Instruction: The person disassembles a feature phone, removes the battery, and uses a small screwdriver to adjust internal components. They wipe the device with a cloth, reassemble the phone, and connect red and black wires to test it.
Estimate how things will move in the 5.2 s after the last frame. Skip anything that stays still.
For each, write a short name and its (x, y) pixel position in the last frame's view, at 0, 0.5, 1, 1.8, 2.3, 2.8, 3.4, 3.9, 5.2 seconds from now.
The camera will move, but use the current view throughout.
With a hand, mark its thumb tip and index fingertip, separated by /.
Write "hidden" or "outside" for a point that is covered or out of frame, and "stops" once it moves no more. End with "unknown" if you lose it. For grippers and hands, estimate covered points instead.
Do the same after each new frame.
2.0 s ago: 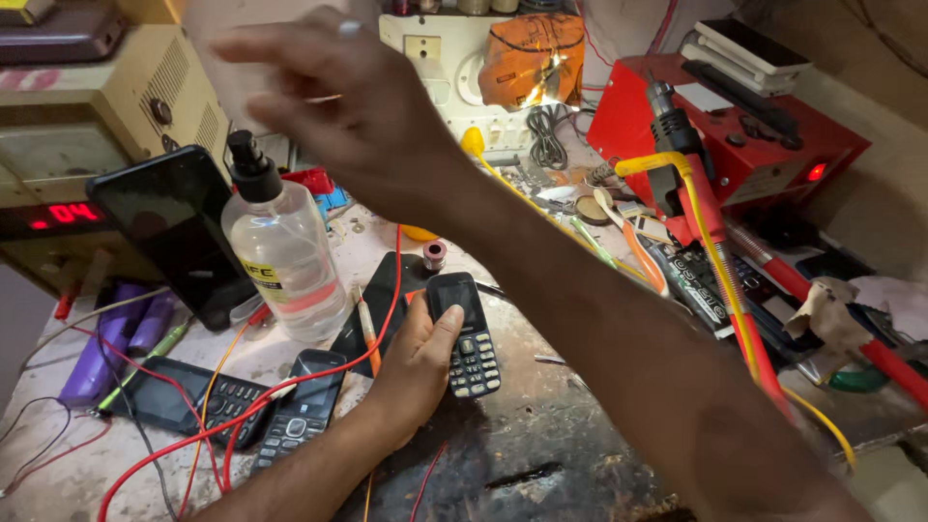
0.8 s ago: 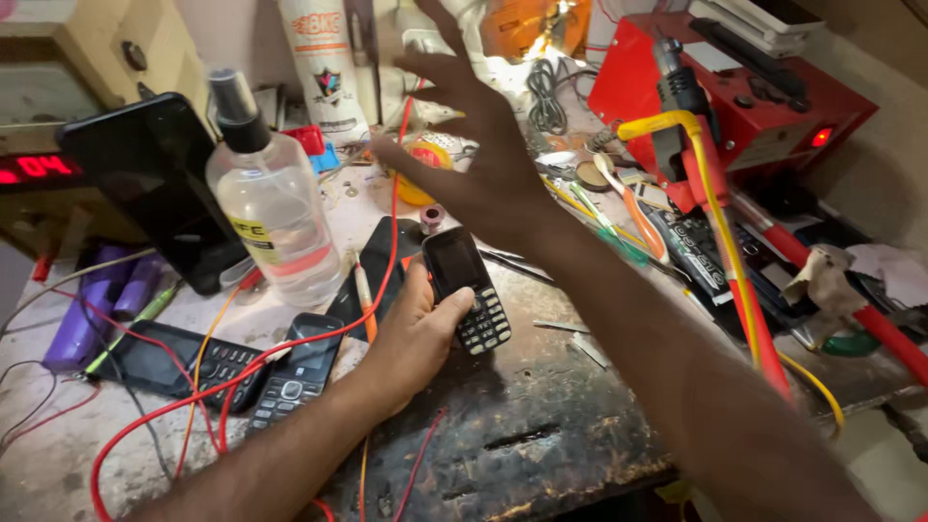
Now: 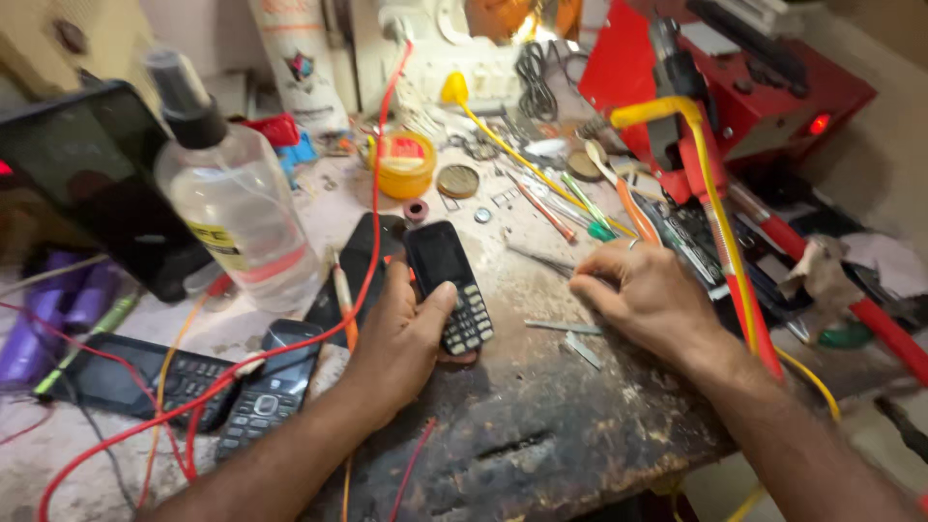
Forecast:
black keypad feature phone: (450, 287) (457, 281) (474, 284) (487, 294) (449, 277) (418, 254) (305, 188) (367, 248) (406, 271)
red charging cable: (261, 358) (261, 358) (261, 358) (261, 358) (261, 358) (261, 358) (261, 358) outside (495, 397)
black tweezers: (548, 261) (602, 266) stops
thin silver metal tool: (563, 326) (550, 258) (561, 263) (590, 277) stops
left hand: (453, 287)/(446, 268) (449, 282)/(454, 252) (464, 285)/(477, 251) (507, 352)/(472, 275) (463, 305)/(464, 285) (430, 258)/(425, 233) (320, 225)/(324, 163) (365, 273)/(385, 208) (407, 257)/(376, 224)
right hand: (571, 286)/(576, 278) (552, 260)/(558, 254) (485, 260)/(480, 229) (485, 236)/(498, 251) (507, 249)/(488, 238) (475, 310)/(486, 256) (323, 468)/(322, 443) outside (518, 339)/(481, 318)

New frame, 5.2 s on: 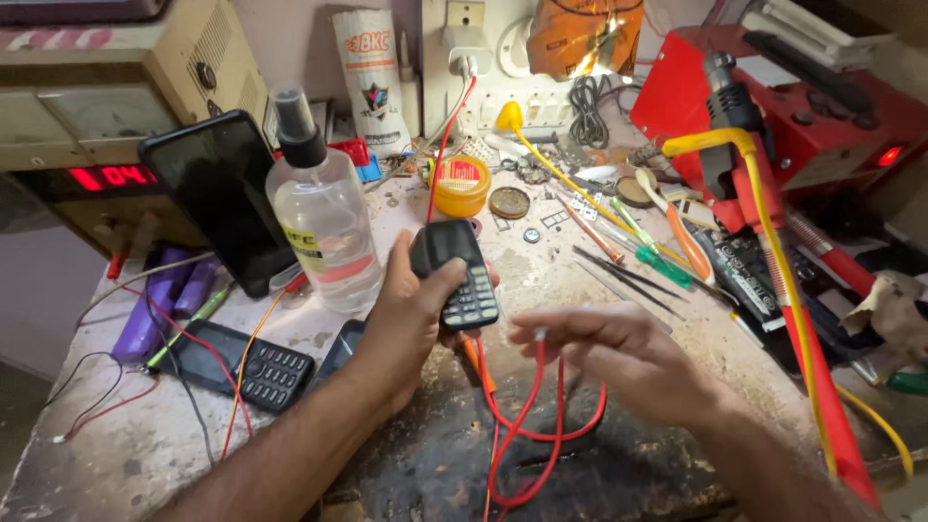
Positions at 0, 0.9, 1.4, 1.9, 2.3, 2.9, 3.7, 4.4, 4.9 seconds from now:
black keypad feature phone: (455, 276) (475, 274) (472, 271) (470, 276) (473, 279) (475, 271) (487, 264) stops
left hand: (458, 262)/(431, 232) (483, 267)/(443, 241) (503, 285)/(434, 240) (500, 291)/(428, 242) (499, 291)/(432, 244) (487, 288)/(426, 226) (486, 294)/(426, 207) stops
right hand: (557, 344)/(523, 322) (549, 322)/(546, 297) (538, 326)/(545, 314) (533, 331)/(539, 321) (535, 336)/(537, 324) (533, 328)/(548, 321) (529, 335)/(535, 324) (527, 338)/(535, 327) (523, 340)/(536, 329)

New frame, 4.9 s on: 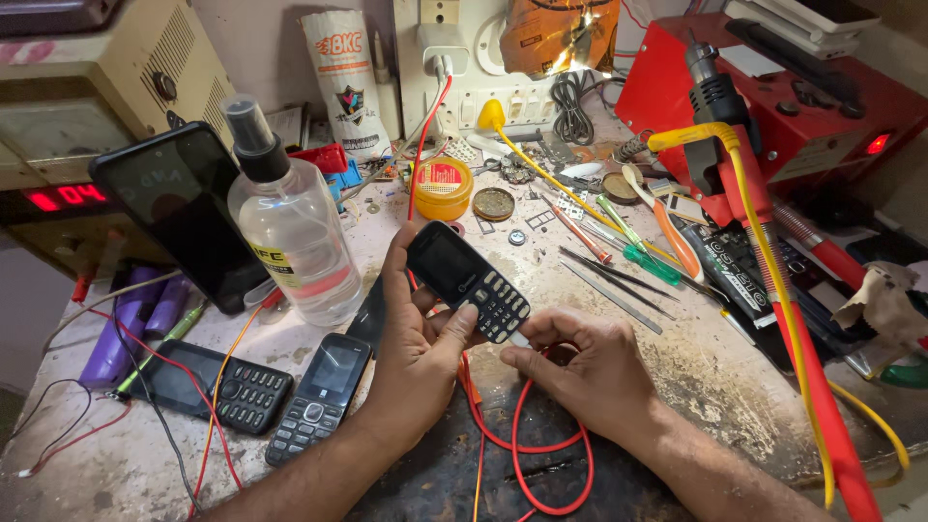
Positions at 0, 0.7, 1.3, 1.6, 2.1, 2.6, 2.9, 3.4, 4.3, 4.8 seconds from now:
black keypad feature phone: (467, 281) (467, 282) (467, 282) (463, 280) (464, 282) (466, 283) (467, 281) (452, 265) (486, 268) (482, 271)
red charging cable: (519, 412) (520, 412) (520, 412) (516, 409) (515, 409) (515, 409) (515, 407) (527, 432) (507, 441) (507, 441)
left hand: (469, 312)/(405, 225) (471, 312)/(407, 227) (471, 314)/(407, 228) (474, 312)/(405, 234) (472, 315)/(407, 236) (474, 316)/(408, 237) (474, 315)/(409, 235) (462, 296)/(392, 222) (495, 296)/(424, 216) (495, 294)/(431, 213)
right hand: (509, 354)/(522, 341) (509, 355)/(522, 344) (511, 350)/(525, 340) (518, 342)/(526, 325) (519, 341)/(521, 329) (519, 342)/(521, 336) (520, 341)/(523, 334) (520, 340)/(521, 335) (516, 327)/(517, 283) (534, 324)/(510, 295)

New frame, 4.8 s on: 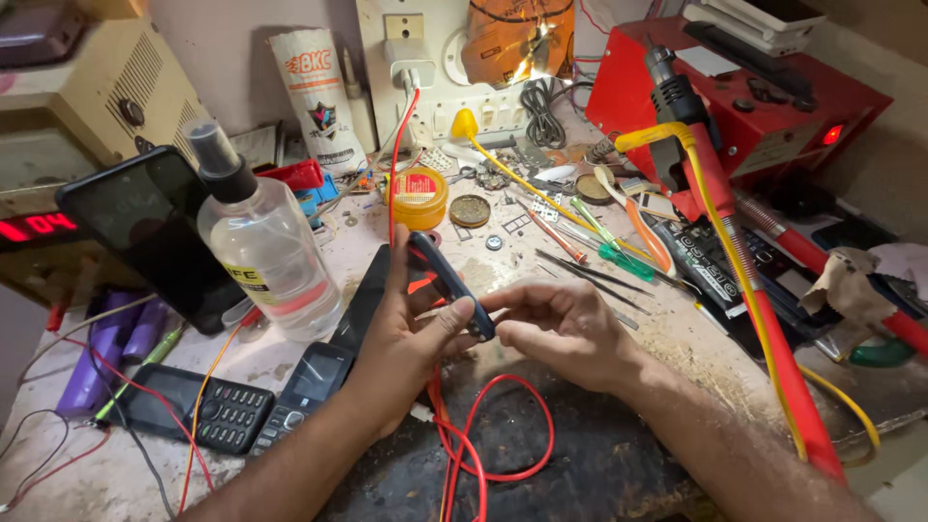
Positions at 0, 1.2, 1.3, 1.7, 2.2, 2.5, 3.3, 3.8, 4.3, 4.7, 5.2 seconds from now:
black keypad feature phone: (451, 284) (458, 288) (458, 288) (466, 295) (466, 296) (462, 293) (454, 295) (452, 301) (456, 305) (446, 302) (422, 292)
phone back cover: hidden hidden hidden hidden hidden hidden (461, 292) (459, 298) (464, 302) (461, 297) (508, 293)
left hand: (464, 306)/(398, 229) (482, 327)/(422, 233) (481, 332)/(420, 233) (491, 340)/(428, 231) (492, 334)/(432, 233) (483, 319)/(427, 230) (487, 329)/(424, 238) (463, 318)/(425, 250) (466, 317)/(442, 254) (463, 315)/(435, 252) (444, 310)/(407, 239)
right hand: (506, 333)/(481, 306) (491, 357)/(460, 292) (492, 359)/(464, 294) (498, 356)/(468, 295) (502, 350)/(470, 291) (500, 356)/(472, 292) (505, 367)/(477, 272) (493, 372)/(462, 276) (503, 370)/(468, 283) (504, 344)/(474, 276) (512, 325)/(513, 317)

